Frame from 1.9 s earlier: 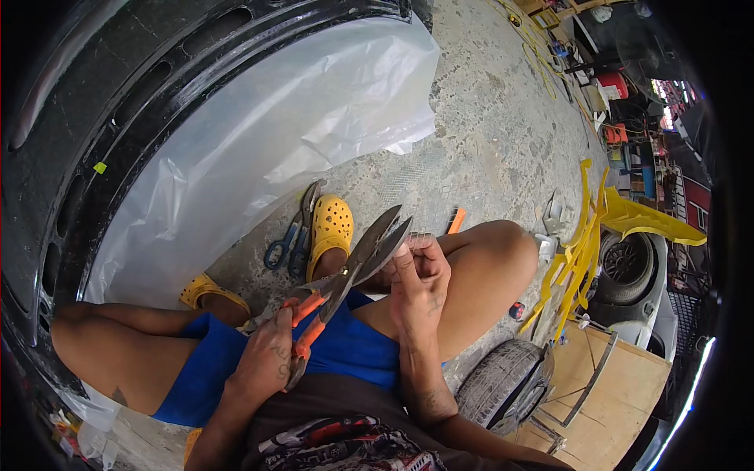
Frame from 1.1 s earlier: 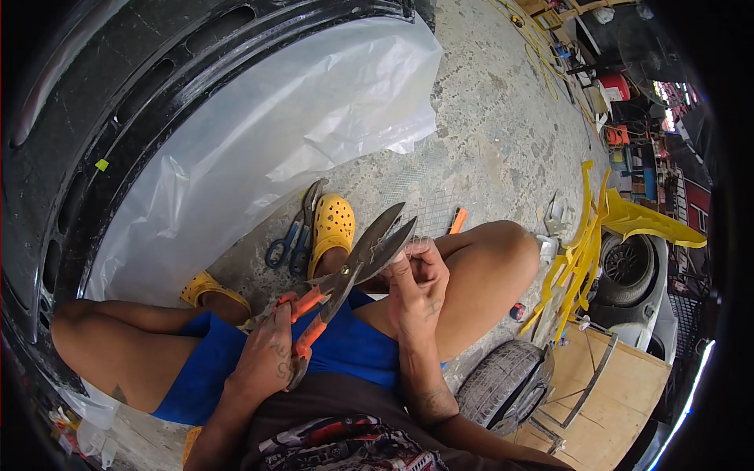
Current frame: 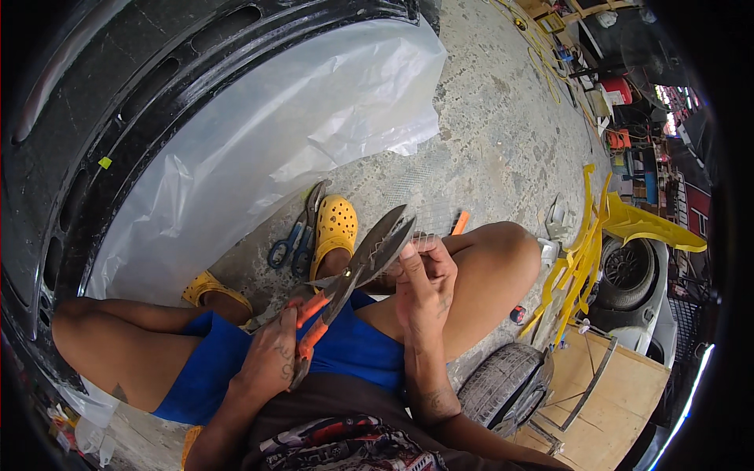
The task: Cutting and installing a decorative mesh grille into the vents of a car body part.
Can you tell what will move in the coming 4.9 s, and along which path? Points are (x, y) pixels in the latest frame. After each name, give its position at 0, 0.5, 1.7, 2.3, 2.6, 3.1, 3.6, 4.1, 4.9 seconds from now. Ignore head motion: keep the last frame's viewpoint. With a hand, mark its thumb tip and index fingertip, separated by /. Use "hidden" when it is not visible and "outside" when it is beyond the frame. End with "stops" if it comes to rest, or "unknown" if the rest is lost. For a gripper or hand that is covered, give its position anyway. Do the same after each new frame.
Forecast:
silver wire mesh strip: (389, 264) (386, 266) (395, 264) (404, 267) (405, 269) (400, 271) (399, 275) (397, 277) (392, 277)
right hand: (406, 246)/(404, 249) (399, 249)/(397, 253) (422, 238)/(414, 239) (428, 246)/(424, 248) (430, 246)/(426, 248) (411, 252)/(411, 258) (410, 257)/(409, 258) (403, 262)/(402, 264) (396, 264)/(395, 265)

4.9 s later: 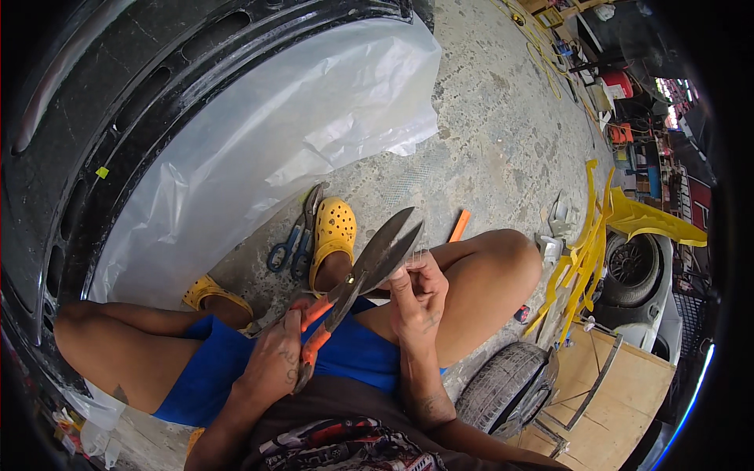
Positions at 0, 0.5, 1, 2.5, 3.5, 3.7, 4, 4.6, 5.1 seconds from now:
orange-handled tin snips: (350, 286) (351, 286) (348, 282) (278, 251) (250, 283) stops
silver wire mesh strip: (386, 281) (388, 282) (383, 282) (397, 264) (187, 256) (177, 259) (165, 270) (191, 252) (197, 237)
left hand: (310, 345)/(301, 305) (315, 350)/(303, 307) (313, 350)/(303, 306) (260, 284)/(243, 271) (141, 309)/(151, 301) (139, 308)/(144, 306) (138, 315)/(147, 315) (151, 304)/(156, 306) (155, 287)/(150, 272)
right hand: (390, 268)/(389, 268) (388, 268)/(389, 272) (381, 267)/(383, 272) (450, 240)/(442, 245) (268, 149)/(256, 149) (212, 206)/(214, 181) (183, 222)/(191, 187) (197, 213)/(186, 221) (198, 257)/(196, 252)

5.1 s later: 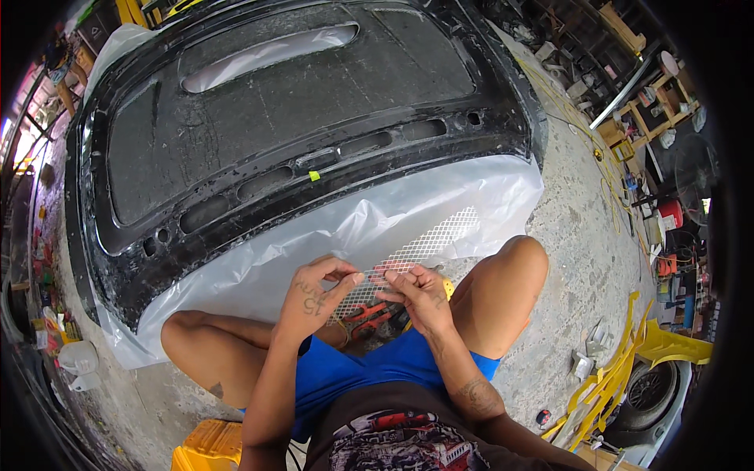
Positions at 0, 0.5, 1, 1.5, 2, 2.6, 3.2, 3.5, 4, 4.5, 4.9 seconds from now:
silver wire mesh strip: (403, 260) (406, 258) (394, 256) (316, 316) (283, 234) (227, 209) (221, 209) (234, 229) (272, 207) (295, 197) (268, 194)
left hand: (355, 278)/(350, 267) (352, 278)/(347, 278) (332, 272)/(333, 271) (277, 301)/(267, 283) (216, 295)/(210, 288) (170, 247)/(166, 245) (170, 244)/(159, 239) (183, 269)/(173, 263) (223, 244)/(213, 235) (194, 234)/(184, 228) (158, 261)/(153, 257)
right hand: (391, 274)/(387, 270) (385, 277)/(379, 269) (387, 272)/(382, 260) (359, 324)/(315, 303) (372, 223)/(368, 209) (297, 186)/(298, 173) (295, 196)/(290, 187) (309, 210)/(302, 187) (349, 189)/(359, 169) (338, 167)/(356, 145) (309, 172)/(319, 147)

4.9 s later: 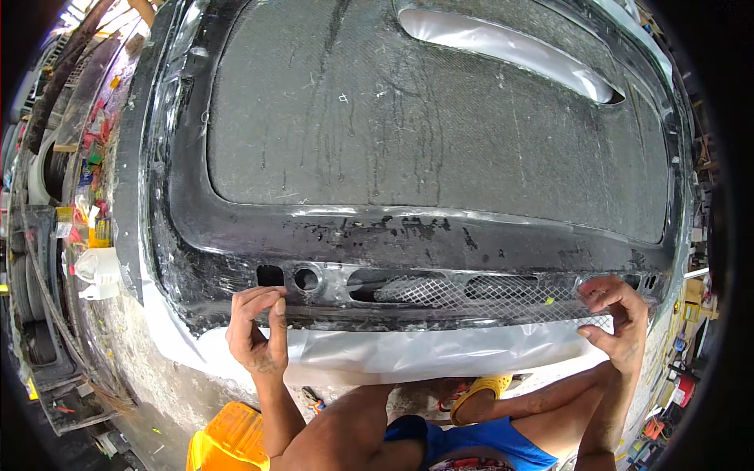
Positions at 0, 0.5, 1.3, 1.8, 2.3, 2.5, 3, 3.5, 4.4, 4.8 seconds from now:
silver wire mesh strip: (500, 299) (467, 291) (458, 301) (452, 294) (446, 299) (445, 298) (444, 294) (421, 292) (392, 295) (391, 288)
left hand: (280, 301)/(276, 297) (264, 296)/(261, 290) (254, 294)/(252, 288) (249, 293)/(246, 287) (246, 289)/(244, 284) (249, 290)/(248, 285) (249, 298)/(250, 293) (251, 294)/(249, 289) (278, 287)/(273, 282) (272, 283)/(268, 281)
right hand: (575, 339)/(596, 311) (524, 320)/(546, 295) (522, 328)/(542, 303) (508, 303)/(513, 294) (506, 300)/(511, 295) (505, 301)/(511, 297) (511, 301)/(517, 297) (486, 297)/(490, 291) (476, 296)/(477, 288) (461, 295)/(465, 276)

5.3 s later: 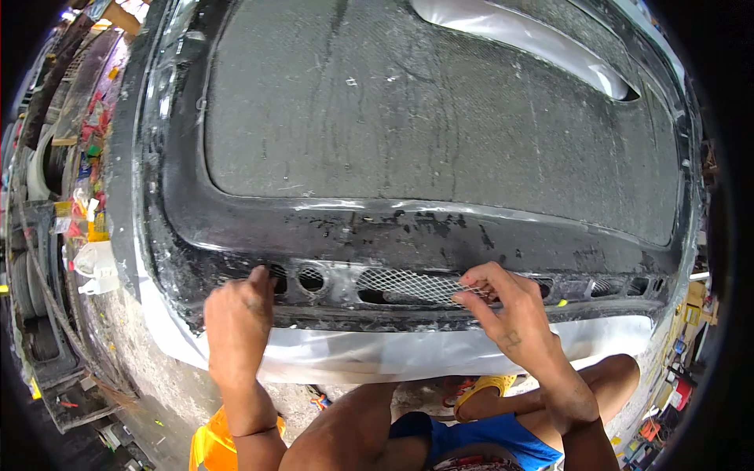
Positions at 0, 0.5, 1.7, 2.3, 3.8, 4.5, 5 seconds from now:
silver wire mesh strip: (379, 283) (381, 284) (378, 280) (378, 282) (437, 292) (431, 292) (418, 296)
left hand: (270, 280)/(262, 285) (279, 278)/(271, 274) (267, 291)/(260, 277) (309, 289)/(306, 272) (431, 301)/(432, 292) (426, 303)/(427, 282) (269, 313)/(269, 290)
right hand: (461, 296)/(470, 281) (471, 292)/(481, 276) (457, 284)/(464, 270) (440, 288)/(448, 283) (491, 328)/(489, 284) (477, 326)/(481, 296) (480, 329)/(484, 299)

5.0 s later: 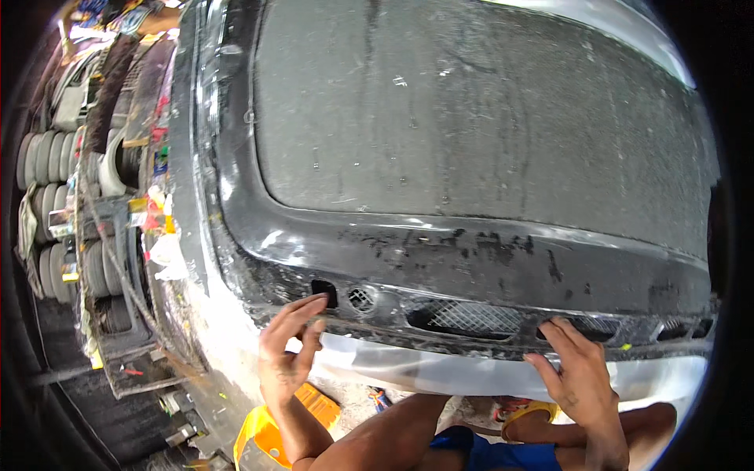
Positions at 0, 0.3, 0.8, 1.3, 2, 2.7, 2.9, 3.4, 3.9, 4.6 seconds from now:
silver wire mesh strip: (474, 318) (477, 325) (476, 333) (483, 324) (490, 322) (476, 325) (479, 324) (493, 321) (488, 323) (479, 333)
left hand: (319, 324)/(320, 303) (334, 331)/(334, 305) (350, 334)/(330, 312) (474, 383)/(466, 320) (471, 348)/(480, 313) (456, 346)/(471, 311) (460, 341)/(476, 311) (468, 348)/(492, 319) (464, 346)/(488, 318) (457, 352)/(482, 323)
right hand: (530, 363)/(543, 329) (529, 370)/(545, 341) (520, 374)/(540, 346) (518, 363)/(532, 339) (524, 354)/(532, 331) (515, 362)/(522, 329) (512, 354)/(522, 326) (522, 354)/(530, 332) (519, 354)/(526, 326) (581, 336)/(589, 302)

